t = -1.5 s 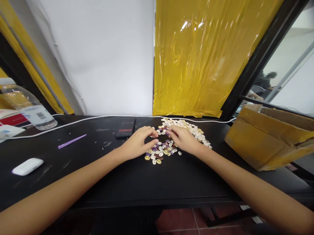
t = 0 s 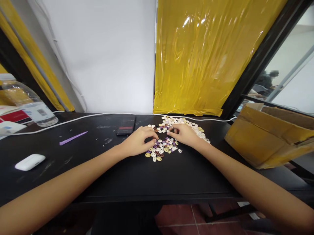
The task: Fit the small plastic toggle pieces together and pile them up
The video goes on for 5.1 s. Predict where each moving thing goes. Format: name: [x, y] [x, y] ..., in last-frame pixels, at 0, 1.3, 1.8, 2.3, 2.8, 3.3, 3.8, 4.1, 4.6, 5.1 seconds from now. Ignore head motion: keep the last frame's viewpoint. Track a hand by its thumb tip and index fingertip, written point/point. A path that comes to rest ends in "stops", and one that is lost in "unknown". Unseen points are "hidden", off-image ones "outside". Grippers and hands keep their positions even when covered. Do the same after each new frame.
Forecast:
purple toggle piece: hidden [169, 128] [171, 129] [161, 137] hidden hidden hidden hidden hidden hidden
left hand: [155, 140]/[159, 142] [158, 143]/[161, 143] [159, 143]/[162, 144] [160, 138]/[158, 142] [158, 140]/[156, 142] [158, 141]/[159, 143] [159, 139]/[162, 135] [163, 141]/[161, 143] [161, 141]/[157, 145] [153, 143]/[153, 143]
right hand: [169, 133]/[170, 133] [172, 131]/[171, 132] [172, 130]/[173, 133] [163, 135]/[163, 138] [168, 133]/[165, 131] [168, 133]/[168, 134] [162, 138]/[164, 140] [163, 142]/[167, 144] [162, 142]/[166, 144] [168, 135]/[165, 133]

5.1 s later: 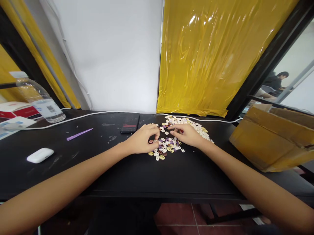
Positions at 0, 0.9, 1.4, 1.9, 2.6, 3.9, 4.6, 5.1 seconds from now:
left hand: [156, 142]/[156, 142] [164, 138]/[164, 139] [158, 138]/[158, 142] [158, 138]/[162, 137] [158, 137]/[163, 132] [150, 133]/[159, 133] [159, 134]/[162, 135] [158, 135]/[161, 136]
right hand: [172, 134]/[168, 132] [166, 133]/[168, 138] [171, 133]/[169, 134] [167, 135]/[167, 135] [168, 135]/[167, 135] [173, 135]/[175, 139] [166, 136]/[167, 139] [175, 139]/[175, 142]

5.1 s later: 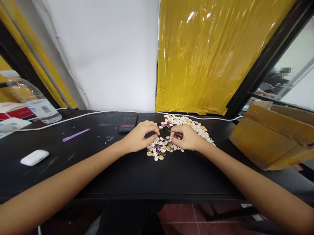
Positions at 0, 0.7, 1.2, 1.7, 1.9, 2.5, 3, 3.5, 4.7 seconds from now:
white toggle piece: hidden [153, 132] [161, 136] hidden hidden hidden hidden hidden hidden
white toggle piece: hidden hidden hidden hidden hidden hidden hidden [139, 135] [163, 138]
left hand: [156, 134]/[159, 136] [152, 133]/[154, 133] [163, 139]/[164, 135] [153, 132]/[158, 132] [143, 129]/[147, 127] [162, 138]/[162, 136] [156, 137]/[159, 134] [136, 135]/[141, 136] [164, 138]/[165, 139]
right hand: [174, 138]/[174, 141] [168, 135]/[172, 139] [164, 137]/[167, 140] [172, 140]/[174, 140] [171, 138]/[174, 138] [165, 139]/[167, 140] [171, 140]/[176, 141] [172, 135]/[173, 137] [167, 141]/[172, 143]

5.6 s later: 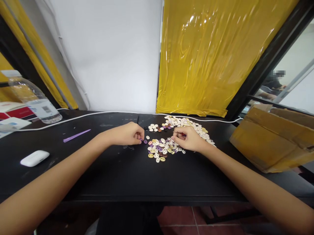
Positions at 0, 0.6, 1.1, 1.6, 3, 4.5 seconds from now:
purple toggle piece: [139, 137] [166, 141] hidden hidden hidden hidden
white toggle piece: hidden [129, 136] [130, 135] [130, 134] [162, 138] hidden
left hand: [140, 141]/[142, 142] [166, 142]/[166, 141] [148, 137]/[152, 139] [128, 138]/[131, 138] [162, 138]/[163, 137] [159, 140]/[162, 140]
right hand: [174, 138]/[178, 141] [170, 144]/[170, 146] [177, 140]/[180, 141] [176, 137]/[176, 139] [166, 141]/[167, 143] [179, 132]/[178, 134]

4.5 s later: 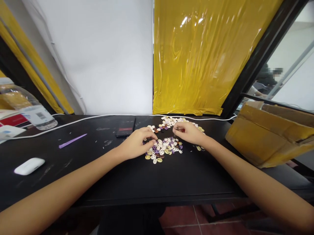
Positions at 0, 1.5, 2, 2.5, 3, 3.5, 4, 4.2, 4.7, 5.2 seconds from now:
purple toggle piece: hidden [163, 131] [165, 130] [155, 135] [156, 139] hidden hidden hidden hidden hidden
left hand: [155, 142]/[158, 142] [155, 150]/[157, 153] [151, 139]/[155, 138] [155, 137]/[156, 138] [156, 138]/[154, 142] [153, 140]/[151, 143] [149, 138]/[150, 141] [149, 138]/[151, 141] [155, 138]/[156, 142] [148, 141]/[148, 144]
right hand: [175, 133]/[175, 134] [168, 132]/[165, 131] [164, 133]/[165, 133] [154, 137]/[158, 138] [157, 138]/[160, 141] [169, 136]/[169, 138] [161, 134]/[160, 133] [163, 133]/[166, 137] [153, 140]/[157, 140] [165, 141]/[165, 142]

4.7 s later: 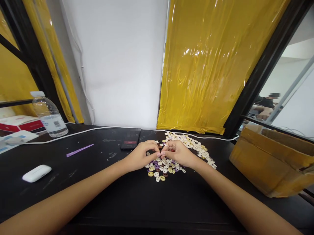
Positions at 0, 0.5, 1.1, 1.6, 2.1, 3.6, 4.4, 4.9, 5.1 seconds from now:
left hand: [161, 154]/[161, 158] [153, 156]/[153, 159] [155, 153]/[157, 154] [156, 153]/[157, 157] [151, 152]/[153, 157] [154, 154]/[157, 154] [155, 151]/[155, 158] [156, 151]/[158, 150] [156, 149]/[159, 149]
right hand: [159, 155]/[163, 156] [170, 157]/[170, 159] [164, 150]/[163, 153] [163, 150]/[163, 153] [166, 147]/[162, 145] [165, 153]/[165, 152] [172, 151]/[171, 154] [165, 148]/[167, 148] [166, 148]/[168, 150]

